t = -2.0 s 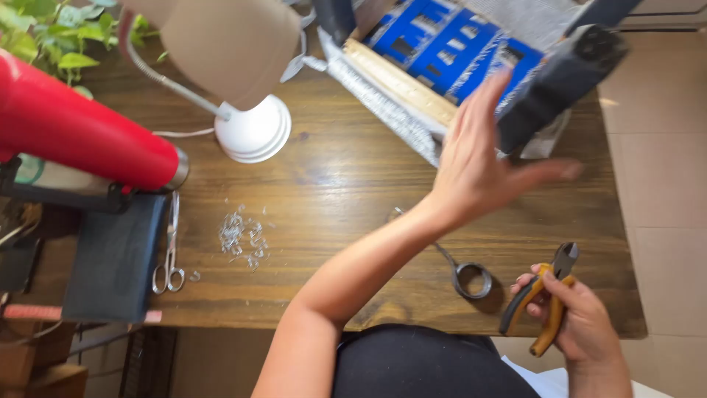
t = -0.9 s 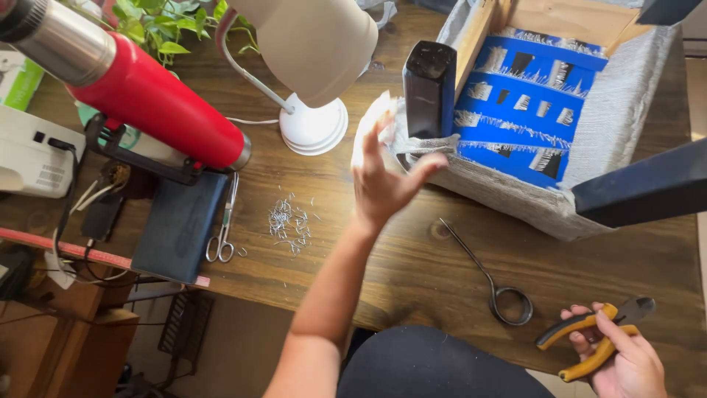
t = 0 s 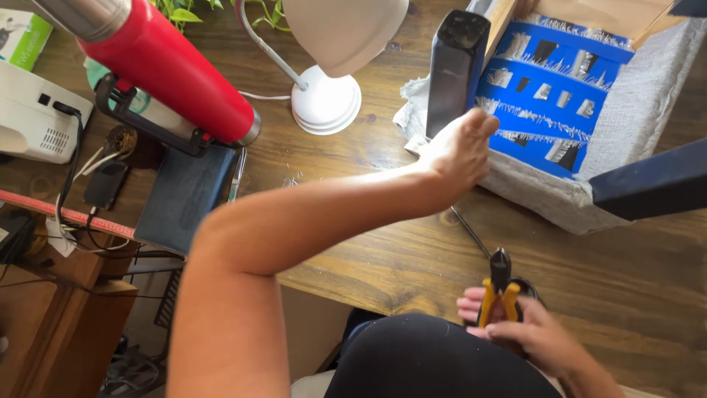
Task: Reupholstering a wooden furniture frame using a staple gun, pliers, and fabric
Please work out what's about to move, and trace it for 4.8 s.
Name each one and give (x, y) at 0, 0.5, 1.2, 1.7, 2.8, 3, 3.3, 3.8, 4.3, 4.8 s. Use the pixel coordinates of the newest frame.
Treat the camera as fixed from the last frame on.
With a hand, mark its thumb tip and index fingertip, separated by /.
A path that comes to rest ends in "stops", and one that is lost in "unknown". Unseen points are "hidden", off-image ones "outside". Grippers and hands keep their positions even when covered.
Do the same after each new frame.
yellow-handled cutting pliers: (499, 293) (482, 259) (463, 203) (454, 202) (483, 206) (471, 205) (478, 203) (480, 200) (467, 200) (479, 206)
grey fabric strip: (425, 147) (467, 174) (494, 143) (502, 160) (520, 165) (523, 166) (525, 161) (542, 159) (565, 161) (550, 178)
left hand: (452, 178)/(463, 162) (461, 152)/(458, 153) (535, 137)/(550, 113) (538, 170)/(543, 156) (478, 94)/(478, 80) (518, 157)/(524, 124) (539, 145)/(543, 116) (529, 142)/(531, 119) (564, 146)/(565, 130) (531, 164)/(550, 146)
right hand: (482, 334)/(465, 296) (483, 300)/(462, 259) (476, 243)/(433, 217) (474, 236)/(420, 201) (487, 177)/(461, 192) (467, 206)/(442, 204) (489, 204)/(446, 196) (481, 191)/(455, 186) (416, 241)/(493, 182) (457, 235)/(499, 221)

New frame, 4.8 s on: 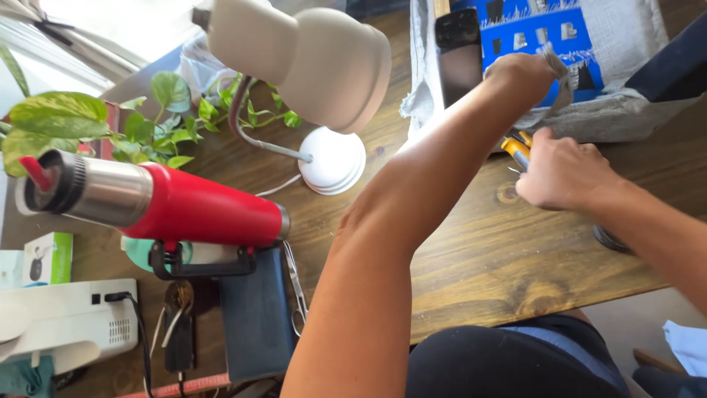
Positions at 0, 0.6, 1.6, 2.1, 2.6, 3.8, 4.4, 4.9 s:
wooden stool with black legs, grey fabric and blue webbing: (536, 44) (544, 35) (542, 45) (541, 48) (543, 43) (555, 22) (548, 24) (621, 54)
yellow-handled cutting pliers: (519, 149) (503, 153) (497, 133) (502, 151) (496, 161) outside outside outside
grey fabric strip: (558, 94) (517, 67) stops
left hand: (533, 93)/(537, 70) (468, 55)/(469, 32) unknown
right hand: (518, 185)/(546, 151) (507, 185)/(489, 167) (512, 159)/(528, 118) (495, 164)/(498, 157) (498, 173)/(474, 157) outside outside/(667, 12) unknown

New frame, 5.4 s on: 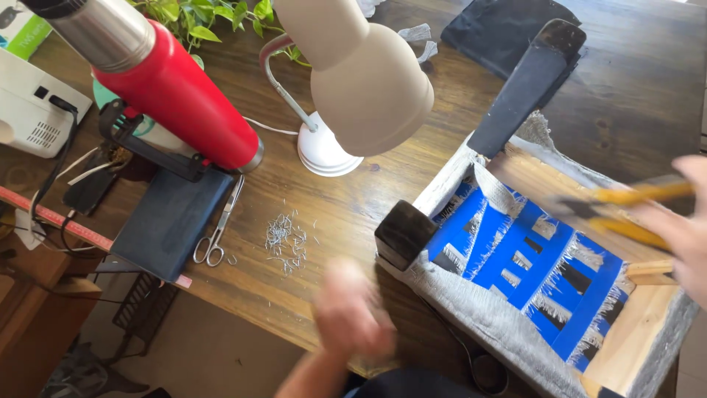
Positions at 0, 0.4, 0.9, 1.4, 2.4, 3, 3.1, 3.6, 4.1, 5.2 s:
yellow-handled cutting pliers: (619, 208) (538, 164) (531, 171) (520, 174) (492, 191) (527, 194) (522, 191) (506, 198) (485, 177) (482, 175)
grey fabric strip: (497, 191) (484, 186) (500, 199) (500, 198) (478, 190) (509, 232) (507, 232) (505, 235) (496, 254) (493, 252)
left hand: (369, 309)/(373, 307) (498, 178)/(462, 185) (480, 180)/(506, 178) (488, 159)/(508, 166) (490, 204)/(494, 217) (486, 196)/(496, 211) (482, 195)/(490, 207) (484, 204)/(500, 217) (486, 224)/(490, 241) (476, 188)/(479, 197)
right hand: (658, 223)/(638, 192) (584, 177)/(544, 145) (564, 189)/(543, 155) (555, 225)/(570, 163) (514, 215)/(528, 223) (531, 213)/(540, 208) (531, 211)/(533, 202) (510, 216)/(507, 203) (506, 203)/(512, 194) (491, 203)/(505, 198)

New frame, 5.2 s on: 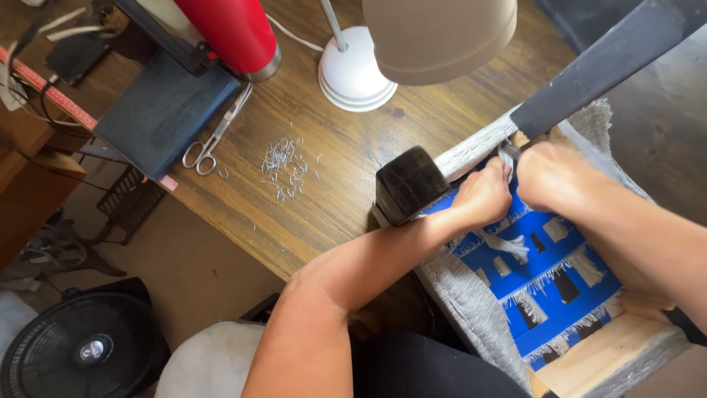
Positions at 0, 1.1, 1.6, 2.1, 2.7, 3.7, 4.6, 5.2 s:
wooden stool with black legs, grey fabric and blue webbing: (530, 260) (530, 260) (530, 260) (530, 260) (530, 260) (530, 260) (553, 272) (549, 267)
yellow-handled cutting pliers: (516, 151) (556, 174) (541, 282) outside (469, 211) (471, 195) (483, 208) (488, 204)
grey fabric strip: (499, 234) (541, 195) (569, 195) stops
left hand: (505, 163)/(503, 175) (548, 237)/(547, 230) outside (417, 126)/(451, 149) (469, 197)/(452, 181) (481, 202)/(456, 203) (479, 197)/(485, 155) (476, 186)/(525, 124)
right hand: (515, 183)/(531, 182) (588, 205)/(592, 207) unknown

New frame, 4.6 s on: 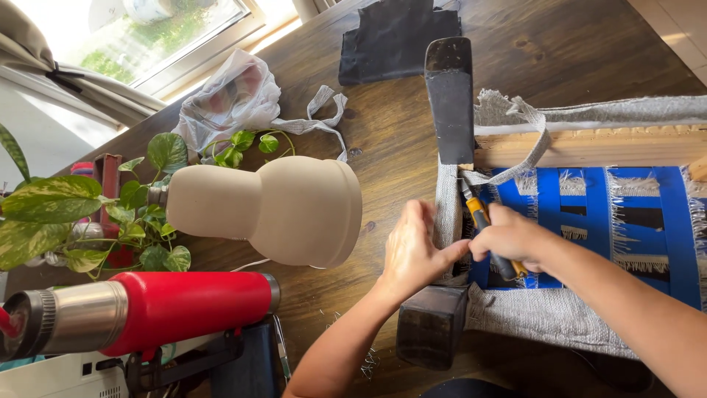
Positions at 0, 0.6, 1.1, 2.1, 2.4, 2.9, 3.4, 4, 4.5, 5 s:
wooden stool with black legs, grey fabric and blue webbing: (585, 221) (577, 221) (592, 219) (557, 189) (559, 197) (561, 196) (551, 190) (572, 203) (575, 218) (575, 222)
yellow-handled cutting pliers: (486, 224) (485, 219) (492, 222) (540, 257) (517, 225) (600, 238) stops
metal staple remover with ring handle: hidden hidden hidden hidden hidden hidden hidden hidden (580, 372) (537, 294)
grey fabric strip: (525, 163) (525, 163) (525, 163) (525, 163) (525, 163) (471, 150) (458, 212) (489, 183) stops
left hand: (464, 245)/(433, 213) (455, 234)/(431, 168) (497, 164)/(416, 82) (438, 121)/(438, 102) (435, 126)/(429, 98) (431, 127)/(429, 99) (435, 131)/(431, 102) (447, 128)/(442, 96) (429, 129)/(443, 99) (438, 130)/(446, 86)
right hand: (476, 261)/(483, 234) (495, 262)/(495, 228) (482, 253)/(490, 246) (559, 308)/(528, 269) (535, 256)/(538, 236) (484, 188)/(485, 177) (468, 234)/(483, 248) (570, 244)/(545, 226) (575, 384)/(575, 361) unknown

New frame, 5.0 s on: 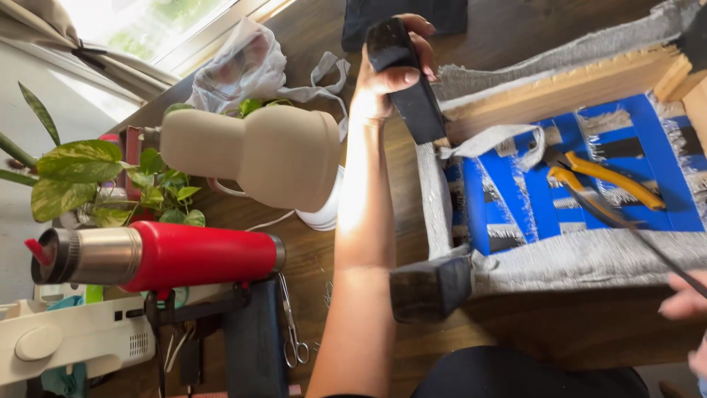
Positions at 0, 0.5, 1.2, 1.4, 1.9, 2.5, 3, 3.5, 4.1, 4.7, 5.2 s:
wooden stool with black legs, grey fabric and blue webbing: (569, 177) (561, 168) (564, 167) (561, 167) (547, 162) (522, 149) (533, 162) (540, 160) (561, 177) (577, 174) (581, 171)
yellow-handled cutting pliers: (591, 180) (591, 180) (591, 180) (591, 180) (591, 180) (591, 180) (591, 180) (591, 180) (591, 180) (558, 147) hidden
metal staple remover with ring handle: (516, 245) (465, 146) (468, 141) (458, 141) hidden hidden (452, 152) (501, 151) (566, 152) (657, 154) (657, 154)
grey fabric strip: (497, 135) (497, 135) (497, 135) (497, 135) (497, 135) (497, 135) (497, 135) (497, 135) (497, 135) (505, 144) (472, 134)
left hand: (417, 78)/(429, 32) (416, 77)/(426, 33) (417, 79)/(427, 35) (417, 78)/(426, 35) (399, 73)/(415, 41) (349, 38)/(396, 52) (360, 44)/(408, 53) (361, 49)/(410, 55) (430, 139)/(381, 97) (448, 183)/(433, 137) (454, 194)/(425, 140)

